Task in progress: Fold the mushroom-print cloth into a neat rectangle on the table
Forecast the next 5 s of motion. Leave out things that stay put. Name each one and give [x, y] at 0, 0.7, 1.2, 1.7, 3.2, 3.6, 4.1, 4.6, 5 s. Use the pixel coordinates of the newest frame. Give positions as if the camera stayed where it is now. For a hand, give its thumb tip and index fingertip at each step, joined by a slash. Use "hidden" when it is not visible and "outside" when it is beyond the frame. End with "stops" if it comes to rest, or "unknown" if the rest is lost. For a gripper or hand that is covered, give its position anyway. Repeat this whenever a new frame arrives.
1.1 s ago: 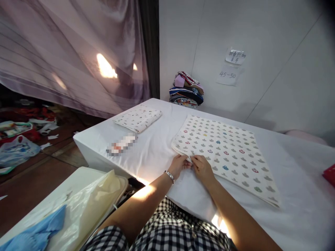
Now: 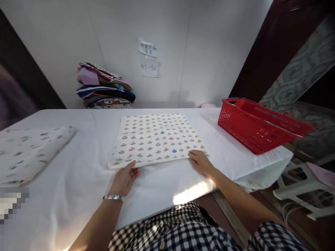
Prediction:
white mushroom-print cloth: [155, 136] [154, 137] [154, 137] [154, 137] [166, 118] [163, 100] [163, 134] [161, 136] [159, 138]
left hand: [136, 163]/[135, 163] [136, 163]/[136, 163] [137, 164]/[136, 163] [136, 164]/[136, 163] [119, 100]/[120, 100] [109, 95]/[111, 98] [120, 160]/[117, 166] [117, 164]/[115, 167] [119, 165]/[114, 168]
right hand: [192, 160]/[188, 157] [205, 140]/[209, 145] [203, 151]/[208, 153] [203, 153]/[207, 154] unknown

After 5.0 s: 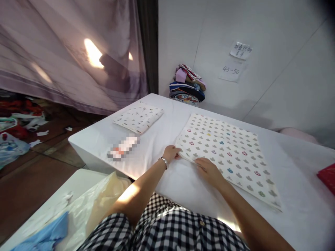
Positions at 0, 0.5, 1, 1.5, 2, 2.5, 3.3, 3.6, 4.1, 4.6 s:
white mushroom-print cloth: [224, 147] [222, 146] [221, 145] [216, 143] [218, 143] stops
left hand: [182, 150]/[179, 150] [182, 147]/[180, 150] [181, 137]/[180, 141] [181, 139]/[182, 138] [181, 137]/[181, 137] [180, 137]/[181, 138] [181, 136]/[182, 137] [180, 135]/[183, 136] [183, 133]/[183, 136] [181, 137]/[182, 137]
right hand: [199, 166]/[194, 163] [184, 160]/[182, 158] [184, 153]/[183, 158] [180, 135]/[182, 139] [182, 137]/[183, 140] [183, 136]/[184, 140] [185, 134]/[186, 136] [189, 135]/[189, 134] [182, 136]/[181, 137] [192, 132]/[193, 128]

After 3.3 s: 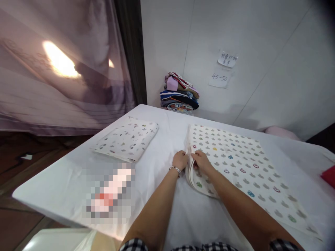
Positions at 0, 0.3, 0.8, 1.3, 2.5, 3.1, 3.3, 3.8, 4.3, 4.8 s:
white mushroom-print cloth: [233, 160] [234, 160] [233, 160] [232, 159] [227, 153] [227, 149] [226, 148] [225, 149] stops
right hand: [192, 154]/[194, 156] [197, 154]/[196, 153] [188, 156]/[188, 157] [197, 148]/[197, 143] [191, 130]/[192, 126] [190, 124]/[192, 125] [192, 126]/[191, 125] [191, 124]/[189, 125] [191, 125]/[189, 125] [188, 125]/[187, 124]

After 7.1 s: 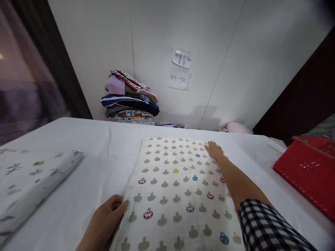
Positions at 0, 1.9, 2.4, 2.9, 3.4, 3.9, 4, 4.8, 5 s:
white mushroom-print cloth: [181, 183] outside hidden [241, 137] [194, 167] [196, 193] [196, 193] [200, 203] [201, 205]
left hand: [128, 201]/[125, 209] [129, 220]/[132, 219] unknown

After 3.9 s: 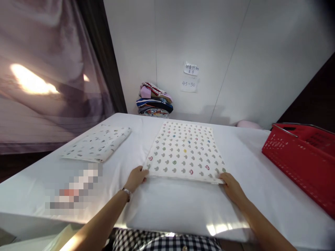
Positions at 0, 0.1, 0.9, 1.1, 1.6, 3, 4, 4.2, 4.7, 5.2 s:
left hand: [149, 171]/[147, 173] [148, 172]/[147, 172] [174, 177]/[176, 174] [177, 178]/[177, 175] [181, 176]/[182, 177] [180, 171]/[181, 174] [177, 178]/[180, 179] [176, 177]/[179, 178] [175, 176]/[181, 173] [175, 177]/[181, 173]
right hand: [226, 183]/[218, 180] [226, 184]/[218, 180] [211, 184]/[207, 177] [210, 185]/[207, 178] [210, 180]/[205, 177] [212, 175]/[206, 172] [213, 184]/[204, 179] [217, 185]/[208, 179] [229, 173]/[233, 179] [227, 169]/[230, 173]

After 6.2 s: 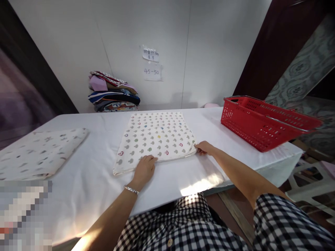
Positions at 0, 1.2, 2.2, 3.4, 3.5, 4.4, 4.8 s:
white mushroom-print cloth: [157, 136] [159, 137] [154, 86] [154, 109] [151, 75] [157, 132] [159, 136]
left hand: [152, 164]/[158, 160] [135, 172]/[144, 167] [96, 85]/[100, 86] [105, 84]/[108, 85] [80, 23]/[80, 23] [120, 166]/[128, 162] [124, 173]/[129, 170]
right hand: [193, 146]/[197, 148] [199, 151]/[197, 151] [204, 86]/[205, 83] [194, 89]/[193, 86] [201, 56]/[201, 50] [196, 142]/[194, 140] [197, 148]/[195, 147]

